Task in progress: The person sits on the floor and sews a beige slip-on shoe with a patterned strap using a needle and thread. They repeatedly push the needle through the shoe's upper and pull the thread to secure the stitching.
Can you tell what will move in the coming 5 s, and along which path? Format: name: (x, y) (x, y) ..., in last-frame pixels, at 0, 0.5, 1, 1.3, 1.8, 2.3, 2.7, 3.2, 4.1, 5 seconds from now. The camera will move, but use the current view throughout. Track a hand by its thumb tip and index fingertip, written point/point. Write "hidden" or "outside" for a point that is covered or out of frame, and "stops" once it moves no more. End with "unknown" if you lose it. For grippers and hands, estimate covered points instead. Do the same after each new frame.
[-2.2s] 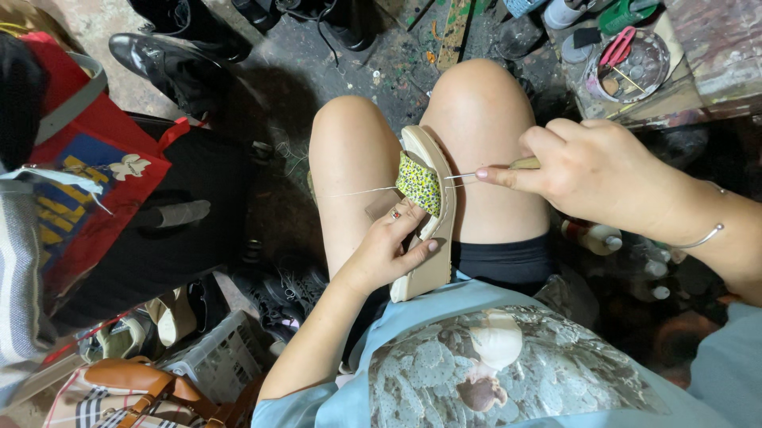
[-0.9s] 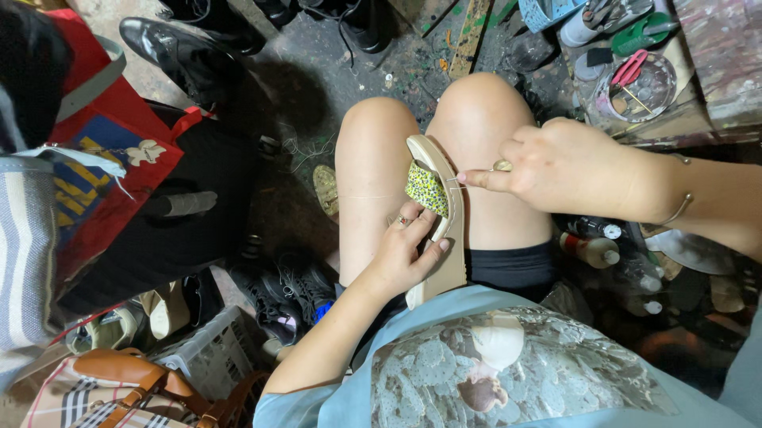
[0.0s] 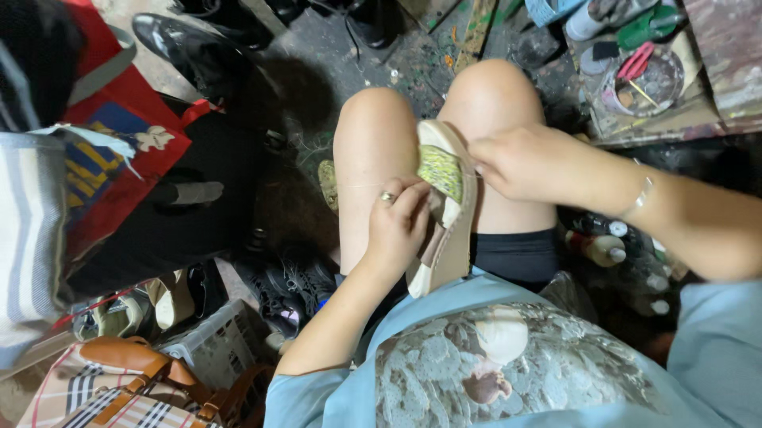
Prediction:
beige wedge sandal with patterned strap: (445, 207) (464, 207) (459, 205) (458, 205) (462, 207) (462, 207) (461, 205) (457, 208) (448, 211) (450, 207)
wooden-handled sewing awl: (553, 160) (580, 161) (583, 164) (582, 163) (579, 161) (588, 167) (615, 178) (615, 162) (587, 161) hidden
white sewing thread: (366, 185) (357, 184) (347, 202) (346, 202) (364, 205) (362, 206) (367, 206) (367, 207) (489, 172) (495, 159)
left hand: (429, 199)/(429, 188) (440, 208)/(441, 201) (424, 197)/(423, 205) (424, 193)/(425, 200) (463, 182)/(464, 181) (468, 190)/(470, 176) (466, 184)/(460, 182) (461, 187)/(453, 187) (429, 213)/(435, 211) (410, 225)/(424, 213)
right hand: (484, 172)/(487, 166) (521, 187)/(529, 181) (511, 183)/(518, 182) (511, 182)/(516, 181) (515, 185)/(511, 178) (508, 180)/(517, 176) (518, 179)/(517, 177) (515, 178)/(509, 176) (507, 221)/(508, 158) (524, 135)/(531, 131)

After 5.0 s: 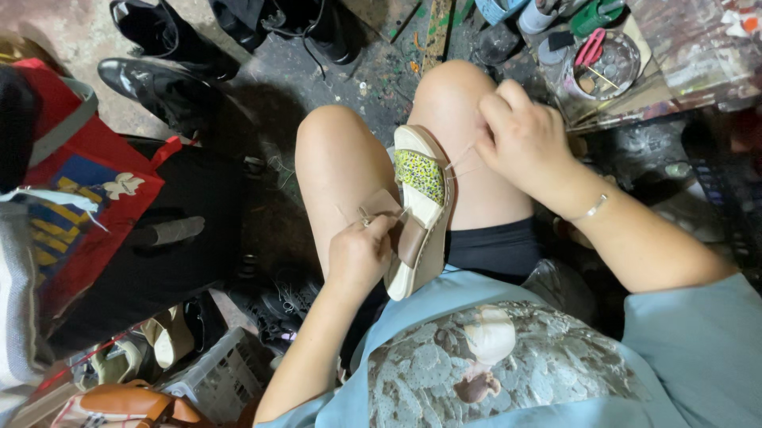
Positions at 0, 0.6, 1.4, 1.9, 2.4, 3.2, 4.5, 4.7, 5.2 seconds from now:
wooden-handled sewing awl: hidden hidden hidden (509, 121) (513, 129) (508, 140) (490, 140) (486, 143) (484, 143)
white sewing thread: (460, 160) (498, 143) (383, 211) (358, 233) (351, 217) (346, 224) (444, 171) stops
left hand: (385, 236)/(396, 223) (387, 240)/(395, 227) (367, 237)/(367, 225) (314, 282)/(315, 275) (257, 255)/(268, 258) (261, 248)/(273, 254) (400, 185)/(401, 176) stops
right hand: (481, 135)/(487, 131) (564, 119)/(572, 113) (451, 157)/(461, 152) (416, 152)/(413, 145) (418, 154)/(424, 143) (417, 169)/(414, 147) (501, 152)/(450, 158) (495, 155)/(446, 163) (495, 155)/(443, 164)

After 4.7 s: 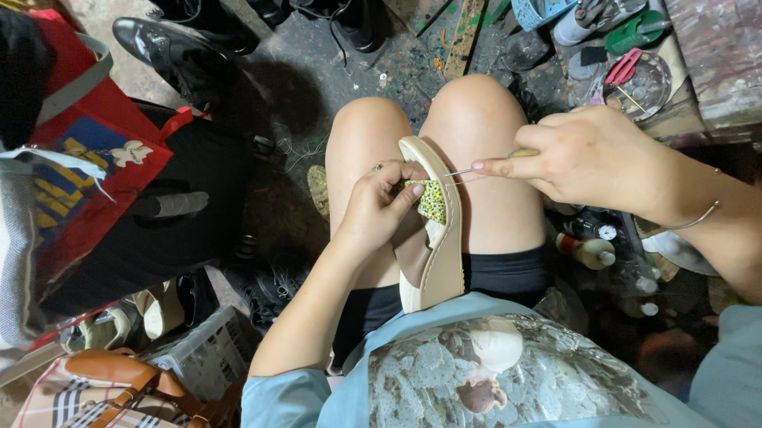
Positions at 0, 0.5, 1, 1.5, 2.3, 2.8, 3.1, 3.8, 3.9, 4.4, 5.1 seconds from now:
wooden-handled sewing awl: (519, 156) (518, 156) (509, 159) (493, 161) (566, 145) hidden hidden hidden hidden (578, 172) (626, 161)
white sewing thread: (469, 181) (468, 182) (464, 184) hidden hidden hidden (338, 220) (346, 225) (343, 221) (349, 220) (483, 177)
left hand: (422, 188)/(424, 179) (422, 189)/(424, 179) (435, 199)/(424, 180) (434, 198)/(423, 182) (416, 184)/(414, 172) (396, 236)/(393, 235) (434, 209)/(434, 214) (450, 200)/(450, 183) (442, 197)/(442, 185) (432, 199)/(431, 199) (434, 198)/(429, 194)
right hand: (527, 169)/(474, 172) (526, 169)/(472, 172) (528, 169)/(465, 175) (508, 168)/(447, 179) (467, 177)/(454, 166) (488, 185)/(495, 178) (483, 185)/(489, 180) (481, 187)/(483, 180) (483, 187)/(483, 179) (490, 187)/(486, 185) (520, 174)/(520, 172)

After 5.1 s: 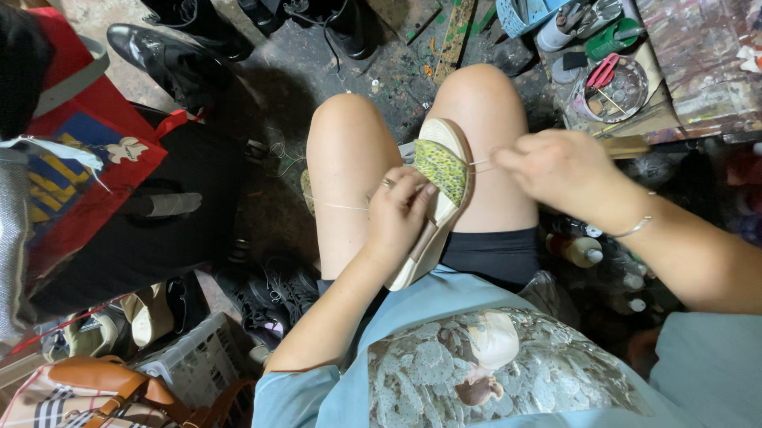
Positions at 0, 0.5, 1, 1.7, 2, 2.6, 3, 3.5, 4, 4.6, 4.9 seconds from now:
wooden-handled sewing awl: (613, 147) (609, 162) (570, 159) (518, 156) hidden hidden hidden hidden hidden (543, 102) (534, 104)
white sewing thread: (479, 166) (480, 166) (481, 167) (473, 167) (479, 164) (483, 169) (501, 152) (401, 200) (398, 211) (324, 213) (348, 218)
left hand: (431, 187)/(426, 184) (420, 206)/(424, 198) (400, 228)/(412, 213) (398, 228)/(405, 211) (393, 226)/(400, 211) (377, 223)/(384, 213) (378, 225)/(386, 213) (372, 227)/(378, 210) (365, 239)/(366, 235) (238, 250)/(246, 253) (244, 245)/(255, 255)
right hand: (514, 163)/(514, 161) (508, 221)/(502, 153) (492, 176)/(490, 164) (495, 175)/(500, 176) (501, 167)/(510, 171) (507, 185)/(508, 177) (560, 150)/(561, 136) (532, 169)/(537, 158) (478, 147)/(470, 135) (451, 140)/(419, 134) (445, 144)/(417, 133)

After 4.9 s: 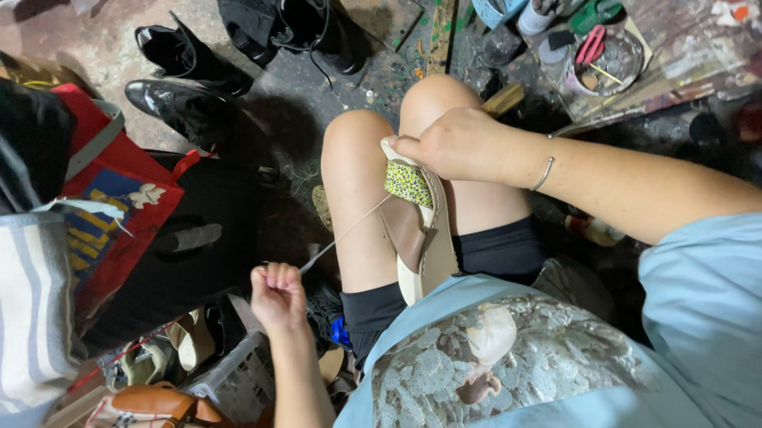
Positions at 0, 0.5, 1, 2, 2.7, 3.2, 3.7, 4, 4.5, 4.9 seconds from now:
wooden-handled sewing awl: (500, 103) (503, 113) (500, 127) (495, 155) (489, 155) (476, 150) (467, 150) (462, 152) (450, 157) (520, 142)
white sewing thread: (346, 232) (348, 235) (348, 225) (361, 203) (360, 200) (354, 204) (352, 206) (353, 204) (353, 205) (382, 200)
left hand: (250, 268)/(261, 277) (266, 263)/(275, 270) (259, 264)/(267, 267) (417, 229)/(420, 206) (418, 228)/(422, 205) (418, 227)/(420, 205) (417, 228)/(417, 203) (415, 226)/(416, 200) (408, 225)/(408, 206) (384, 204)/(379, 196)
right hand: (419, 153)/(392, 146) (423, 158)/(391, 146) (447, 140)/(414, 126) (504, 164)/(447, 166) (501, 159)/(447, 165) (487, 157)/(438, 172) (479, 156)/(431, 172) (475, 155)/(427, 172) (461, 162)/(415, 177) (435, 180)/(438, 172)

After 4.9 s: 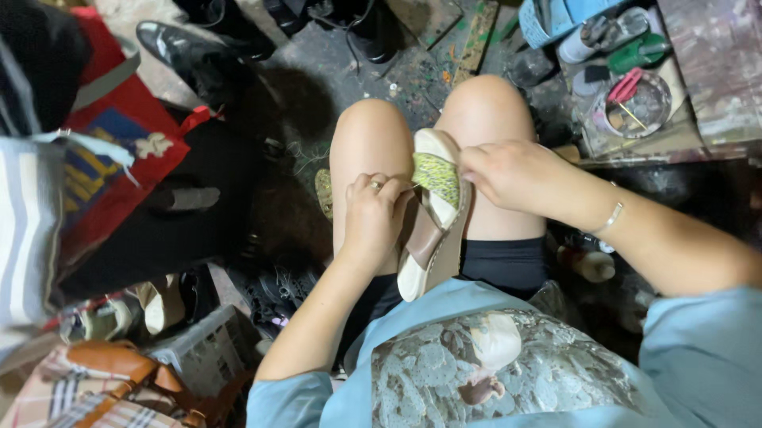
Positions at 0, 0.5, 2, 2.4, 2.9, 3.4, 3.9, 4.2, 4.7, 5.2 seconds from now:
wooden-handled sewing awl: (562, 153) (567, 165) (571, 158) (589, 155) (622, 190) (583, 180) (576, 172) (585, 168) (601, 160) (620, 151)
white sewing thread: (407, 189) hidden (362, 199) (360, 197) (486, 166) (474, 170) (476, 170) (470, 171) (488, 170) (489, 171)
left hand: (407, 194)/(405, 185) (409, 216)/(407, 220) (444, 188)/(438, 186) (441, 187)/(436, 182) (428, 192)/(430, 192) (413, 213)/(421, 206) (414, 215)/(422, 206) (413, 216)/(418, 214) stops
right hand: (467, 178)/(472, 171) (474, 174)/(486, 170) (484, 177)/(482, 175) (494, 175)/(486, 176) (508, 226)/(514, 172) (485, 188)/(492, 173) (492, 193)/(496, 188) (489, 187)/(489, 189) (502, 188)/(523, 183) (508, 207)/(530, 196)

